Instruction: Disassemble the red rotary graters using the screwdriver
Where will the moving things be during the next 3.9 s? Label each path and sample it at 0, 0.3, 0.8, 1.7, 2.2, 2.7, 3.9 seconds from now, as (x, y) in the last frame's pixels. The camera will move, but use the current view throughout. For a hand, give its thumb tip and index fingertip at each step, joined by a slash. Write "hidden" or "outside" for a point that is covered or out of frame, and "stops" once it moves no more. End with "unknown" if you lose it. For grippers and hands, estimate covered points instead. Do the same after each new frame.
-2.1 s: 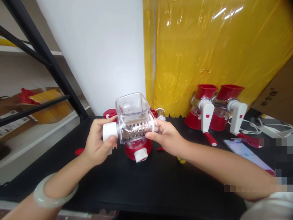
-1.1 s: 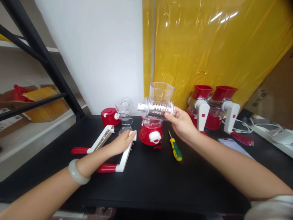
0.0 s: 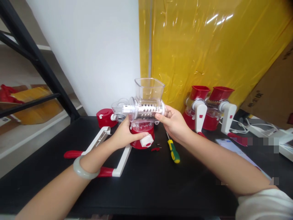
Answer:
metal grater drum: (147, 111) (154, 109) (170, 98) (166, 117) (165, 116) (164, 116) hidden
clear plastic grater housing: (146, 103) (142, 102) (130, 102) (132, 103) (133, 102) (134, 103) (134, 142)
red grater base with white knob: (142, 137) (142, 137) (136, 133) (137, 135) (138, 135) (138, 136) (138, 179)
left hand: (148, 133)/(142, 115) (146, 132)/(139, 115) (140, 125)/(132, 112) (140, 126)/(133, 113) (141, 127)/(133, 114) (141, 127)/(134, 115) (137, 181)/(143, 155)
right hand: (154, 115)/(153, 109) (159, 108)/(158, 106) (170, 90)/(173, 89) (161, 110)/(166, 107) (165, 121)/(163, 115) (164, 118)/(162, 113) (127, 145)/(128, 108)

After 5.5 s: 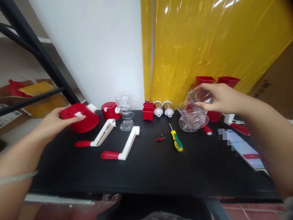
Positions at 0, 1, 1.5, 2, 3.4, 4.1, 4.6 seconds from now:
clear plastic grater housing: (193, 112) (186, 115) (184, 116) (185, 117) (188, 113) stops
red grater base with white knob: (81, 119) (85, 127) (86, 127) (90, 127) hidden (94, 124) (94, 124)
white crank handle with red grip: (103, 133) (103, 133) (103, 133) (103, 133) (108, 135) (109, 132) (109, 132)
left hand: (86, 116)/(78, 111) (91, 120)/(77, 116) (85, 125)/(86, 110) (93, 127)/(89, 114) unknown
right hand: (194, 105)/(193, 94) (183, 108)/(184, 101) (181, 108)/(183, 103) (184, 109)/(183, 102) (110, 132)/(108, 133) (148, 114)/(149, 113) (169, 138)/(176, 137)

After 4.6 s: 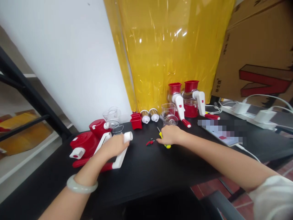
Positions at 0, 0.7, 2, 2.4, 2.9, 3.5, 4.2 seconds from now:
white crank handle with red grip: (121, 156) (128, 134) (132, 137) (136, 142) (137, 144) (139, 147) (136, 144)
green and yellow screwdriver: (163, 138) (161, 122) (161, 125) (159, 123) (155, 117) (159, 121) (158, 120)
left hand: (128, 140)/(124, 142) (131, 122)/(127, 122) (135, 128)/(132, 124) (138, 132)/(133, 120) (136, 132)/(132, 123) (140, 135)/(137, 126) (137, 134)/(135, 123)
right hand: (157, 140)/(165, 138) (159, 127)/(158, 121) (160, 128)/(159, 122) (163, 117)/(164, 121) (157, 109)/(159, 111) (163, 113)/(164, 119) (161, 112)/(163, 116)

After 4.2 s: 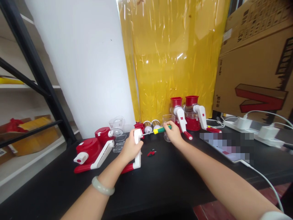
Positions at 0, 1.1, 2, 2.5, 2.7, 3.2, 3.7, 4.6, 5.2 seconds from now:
white crank handle with red grip: (138, 153) (136, 156) (134, 143) (137, 143) (141, 146) (136, 144) (136, 151) (136, 151) (137, 154)
clear plastic grater housing: (169, 123) (169, 123) (166, 130) (162, 131) stops
green and yellow screwdriver: (160, 130) (152, 130) (145, 124) (149, 126) (153, 130) (163, 127) (161, 131) (161, 132) (160, 134)
left hand: (140, 143)/(139, 132) (144, 145)/(144, 145) (140, 139)/(141, 137) (143, 141)/(143, 138) (147, 144)/(147, 142) (141, 137)/(141, 136) (140, 141)/(140, 139) (141, 142)/(140, 139) (145, 142)/(140, 135)
right hand: (163, 122)/(165, 127) (148, 127)/(151, 129) (161, 123)/(160, 117) (158, 122)/(152, 116) (156, 120)/(158, 124) (169, 123)/(170, 125) (165, 128)/(167, 129) (165, 129)/(167, 129) (164, 126)/(166, 131)

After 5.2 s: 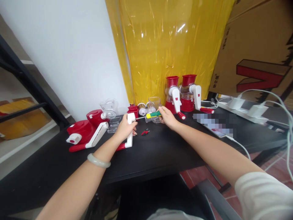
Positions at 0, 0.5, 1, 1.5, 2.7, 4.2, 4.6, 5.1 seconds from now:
left hand: (137, 123)/(133, 117) (138, 112)/(133, 115) (137, 114)/(137, 115) (135, 114)/(134, 116) stops

